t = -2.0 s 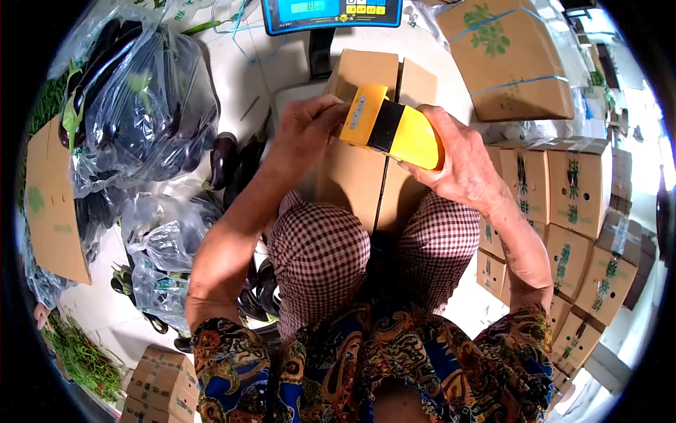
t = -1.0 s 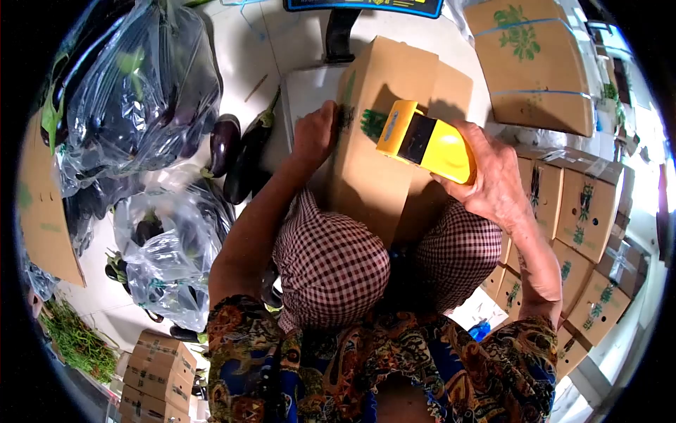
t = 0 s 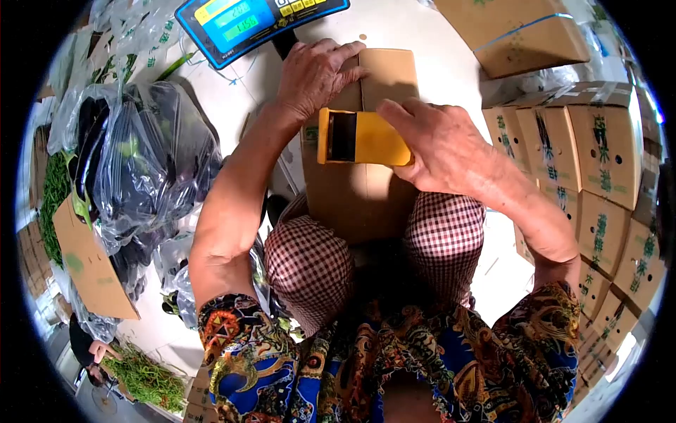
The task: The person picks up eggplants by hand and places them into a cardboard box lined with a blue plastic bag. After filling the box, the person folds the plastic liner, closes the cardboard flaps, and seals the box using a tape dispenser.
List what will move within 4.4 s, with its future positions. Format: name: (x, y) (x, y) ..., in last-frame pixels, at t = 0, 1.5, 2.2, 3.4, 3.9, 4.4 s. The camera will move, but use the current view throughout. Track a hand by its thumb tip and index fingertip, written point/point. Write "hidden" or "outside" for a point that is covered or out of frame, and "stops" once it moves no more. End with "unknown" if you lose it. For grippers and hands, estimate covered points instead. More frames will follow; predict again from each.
yellow tape dispenser: (364, 137) (357, 126) (395, 134) (433, 138) (291, 131) (400, 137)
cardboard box with green print: (361, 159) (348, 142) (323, 140) (361, 142) (317, 146) (321, 141)
left hand: (366, 73)/(359, 44) (267, 112)/(288, 110) (266, 112)/(264, 105) (297, 119)/(309, 117) (266, 120)/(269, 109) (258, 105)/(259, 116)
right hand: (409, 153)/(394, 112) (400, 138)/(396, 109) (421, 155)/(420, 120) (451, 158)/(456, 130) (327, 152)/(322, 100) (425, 148)/(426, 124)

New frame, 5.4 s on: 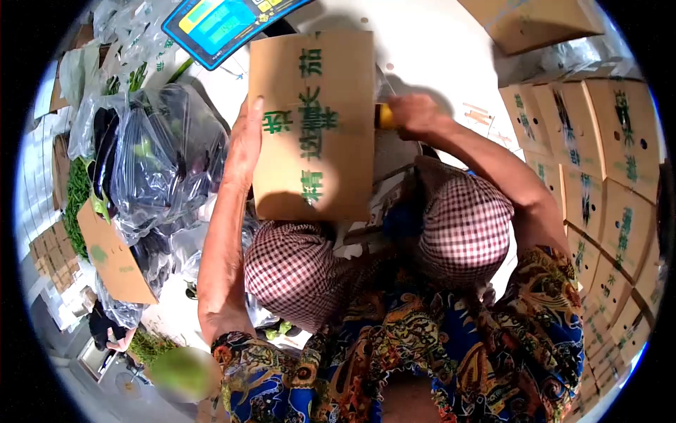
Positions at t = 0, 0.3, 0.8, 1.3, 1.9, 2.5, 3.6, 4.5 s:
yellow tape dispenser: (384, 116) (508, 64) (393, 96) (451, 57) (462, 97) (437, 60) (325, 122) (301, 123)
cardboard box with green print: (314, 125) (382, 125) (375, 157) (360, 128) (339, 154) (348, 128) (382, 114) (382, 114)
left hand: (262, 100)/(260, 92) (391, 136)/(380, 71) (279, 156)/(288, 157) (240, 111)/(248, 114) (249, 97)/(269, 87) (246, 83)/(278, 74) (255, 118)/(272, 122) (221, 132)/(230, 136)
right hand: (403, 116)/(407, 108) (520, 52)/(503, 59) (378, 84)/(381, 81) (471, 35)/(446, 37) (467, 78)/(445, 84) (436, 39)/(421, 48) (339, 173)/(359, 102) (326, 150)/(319, 101)

